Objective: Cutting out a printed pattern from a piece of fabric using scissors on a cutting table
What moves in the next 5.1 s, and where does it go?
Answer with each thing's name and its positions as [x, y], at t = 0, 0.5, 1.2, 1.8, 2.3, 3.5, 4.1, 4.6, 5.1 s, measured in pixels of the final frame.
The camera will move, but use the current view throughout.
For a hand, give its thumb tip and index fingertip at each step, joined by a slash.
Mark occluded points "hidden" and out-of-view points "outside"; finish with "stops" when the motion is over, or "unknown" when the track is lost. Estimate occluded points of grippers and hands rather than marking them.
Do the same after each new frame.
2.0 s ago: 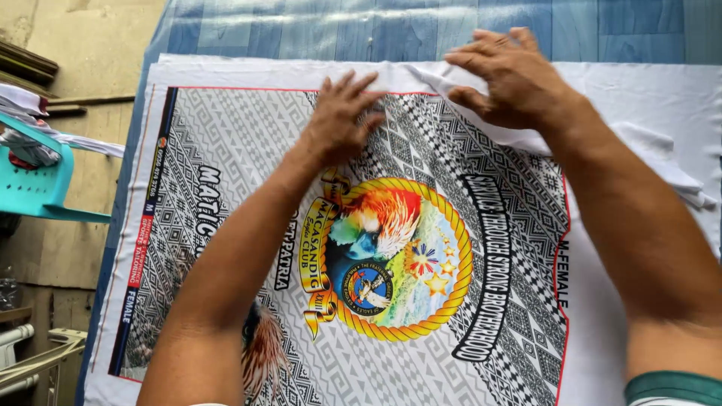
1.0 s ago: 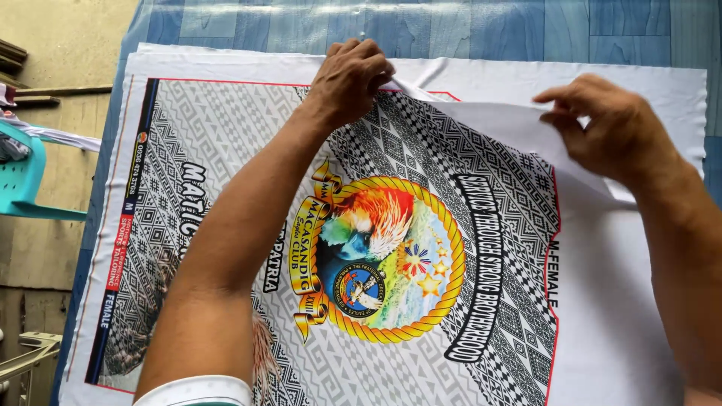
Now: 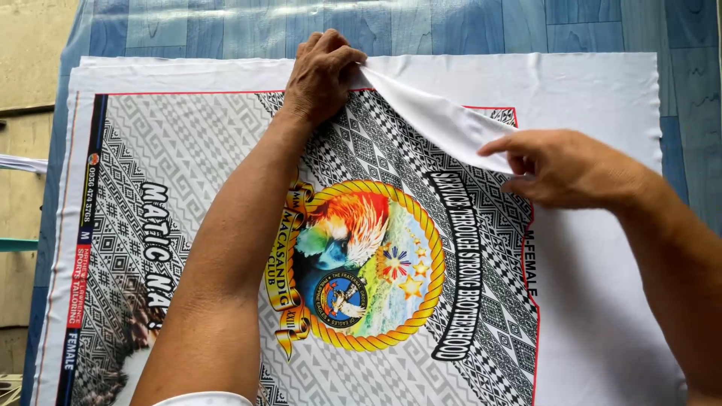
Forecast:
white fabric with printed eagle jersey pattern: [363, 265] [361, 265] [359, 265] [365, 264] [365, 264] [363, 264] [373, 258] [333, 289] [269, 338]
left hand: [355, 67]/[365, 59] [357, 63]/[362, 57] [352, 63]/[360, 56] [498, 166]/[511, 138] [497, 165]/[515, 128] [419, 97]/[416, 63] [240, 99]/[226, 66] unknown
right hand: [510, 192]/[480, 159] [571, 68]/[551, 51] [596, 71]/[605, 72] [554, 126]/[561, 113] [533, 125]/[544, 119] [500, 145]/[504, 111] [505, 150]/[504, 118] unknown

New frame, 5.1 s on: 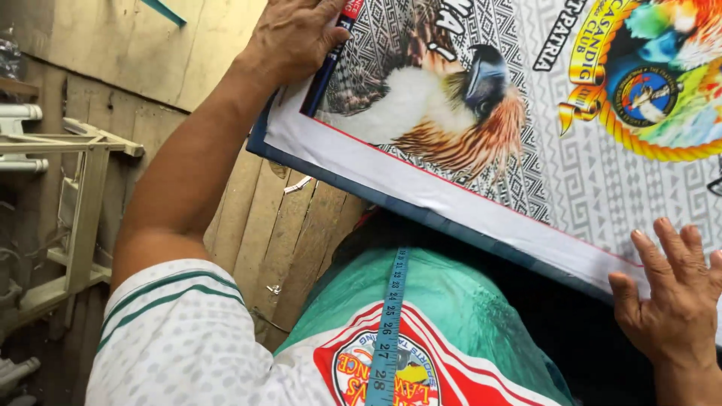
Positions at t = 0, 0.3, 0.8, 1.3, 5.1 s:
white fabric with printed eagle jersey pattern: [666, 68] [635, 69] [569, 79] [564, 83] [653, 67]
left hand: [338, 32]/outside [288, 148]/[294, 126] [288, 125]/[293, 114] [328, 73]/[334, 75] [278, 126]/[276, 118]
right hand: [615, 274]/[641, 236] [594, 284]/[609, 263] [578, 262]/[582, 257] [568, 265]/[578, 256] unknown

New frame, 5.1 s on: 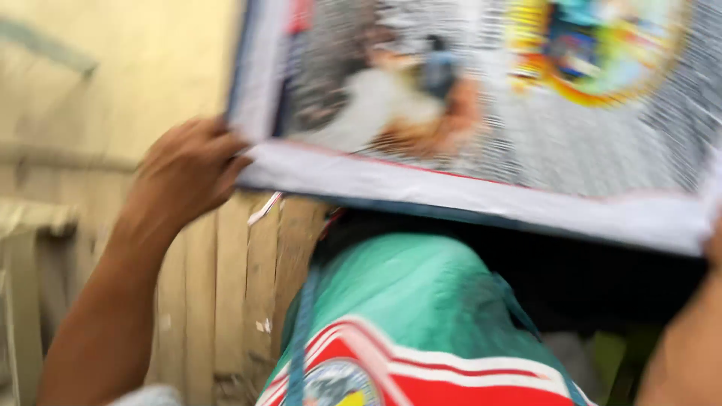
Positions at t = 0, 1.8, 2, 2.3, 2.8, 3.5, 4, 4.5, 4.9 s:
white fabric with printed eagle jersey pattern: [598, 34] outside outside outside [690, 50] [694, 36] [601, 40] [558, 43] [617, 32]
left hand: [254, 161]/[249, 152] [656, 225]/[663, 224] [660, 225]/[669, 224] [683, 232]/[688, 230] [693, 198]/[710, 186] outside outside outside [720, 56]/outside

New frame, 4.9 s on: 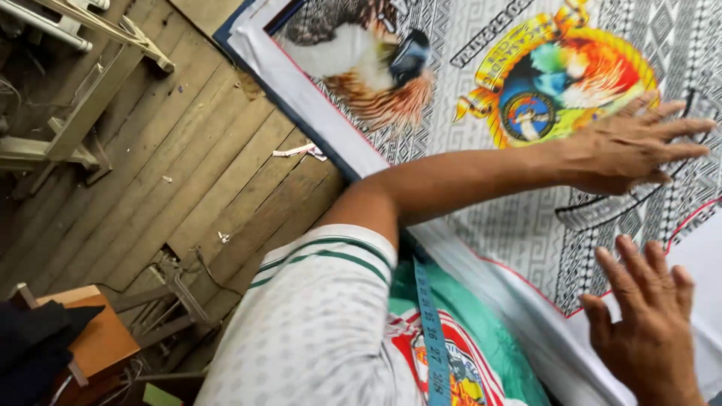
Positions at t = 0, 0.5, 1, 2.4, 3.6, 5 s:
white fabric with printed eagle jersey pattern: [570, 96] [525, 167] [514, 177] [506, 177] [496, 191] [491, 174]
left hand: [666, 186]/[702, 155] [443, 239]/[466, 227] [463, 265]/[460, 261] [488, 235]/[487, 239] [449, 267]/[452, 261] [394, 193]/[401, 177]
right hand: [588, 295]/[604, 255] [518, 341]/[536, 308] [530, 334]/[535, 326] [543, 324]/[541, 331] [588, 395]/[582, 382] [539, 374]/[555, 363]

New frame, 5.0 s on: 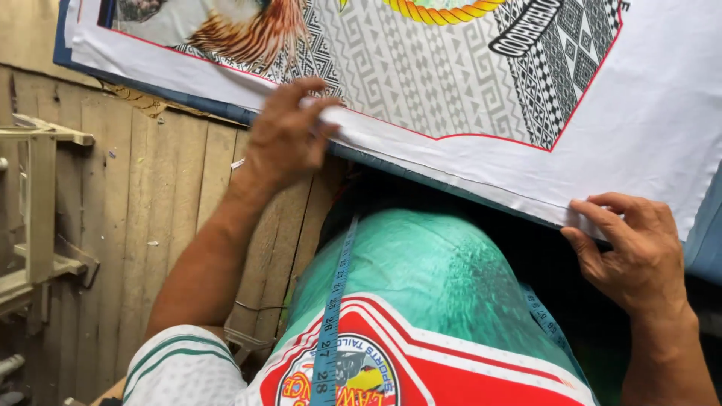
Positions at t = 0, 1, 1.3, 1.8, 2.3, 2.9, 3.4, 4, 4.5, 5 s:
white fabric with printed eagle jersey pattern: [423, 51] outside outside outside [457, 82] [470, 95] [481, 99] [481, 100] [483, 96] [485, 95]
left hand: [334, 124]/[332, 104] [115, 65]/[110, 53] [219, 93]/[219, 87] [510, 220]/[519, 221] [603, 222]/[598, 225] [609, 238]/[601, 240] [605, 237]/[600, 238] [600, 244]/[602, 232] [597, 245]/[598, 227] [592, 250]/[596, 239]
right hand: [568, 224]/[579, 205] [674, 204]/[676, 201] outside outside outside outside outside outside outside outside

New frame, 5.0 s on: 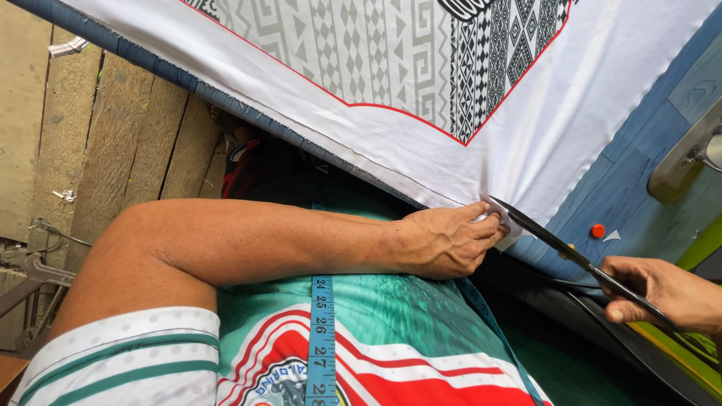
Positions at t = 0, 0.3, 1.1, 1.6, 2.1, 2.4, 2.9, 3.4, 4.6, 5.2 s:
white fabric with printed eagle jersey pattern: [417, 62] [417, 53] [403, 37] [406, 29] [415, 21] [418, 25] [427, 16] [437, 3] outside outside
large black tailor's scissors: [573, 255] [558, 241] [525, 217] [500, 199] [489, 194] [472, 184] [458, 179] [427, 171] [385, 136] [333, 110]
left hand: [482, 253]/[485, 240] [482, 252]/[477, 243] [484, 250]/[477, 245] [482, 247]/[478, 244] [483, 246]/[475, 250] [478, 252]/[471, 252] [479, 254]/[473, 256] [487, 249]/[504, 248] [328, 195]/[332, 189] [337, 204]/[341, 199]
right hand: [602, 309]/[622, 299] [586, 296]/[606, 281] [551, 266]/[580, 258] [528, 251]/[564, 242] [519, 246]/[552, 238] [511, 237]/[538, 226] [496, 233]/[516, 225] [467, 222]/[493, 223] [427, 200]/[461, 193] [374, 172]/[410, 169]

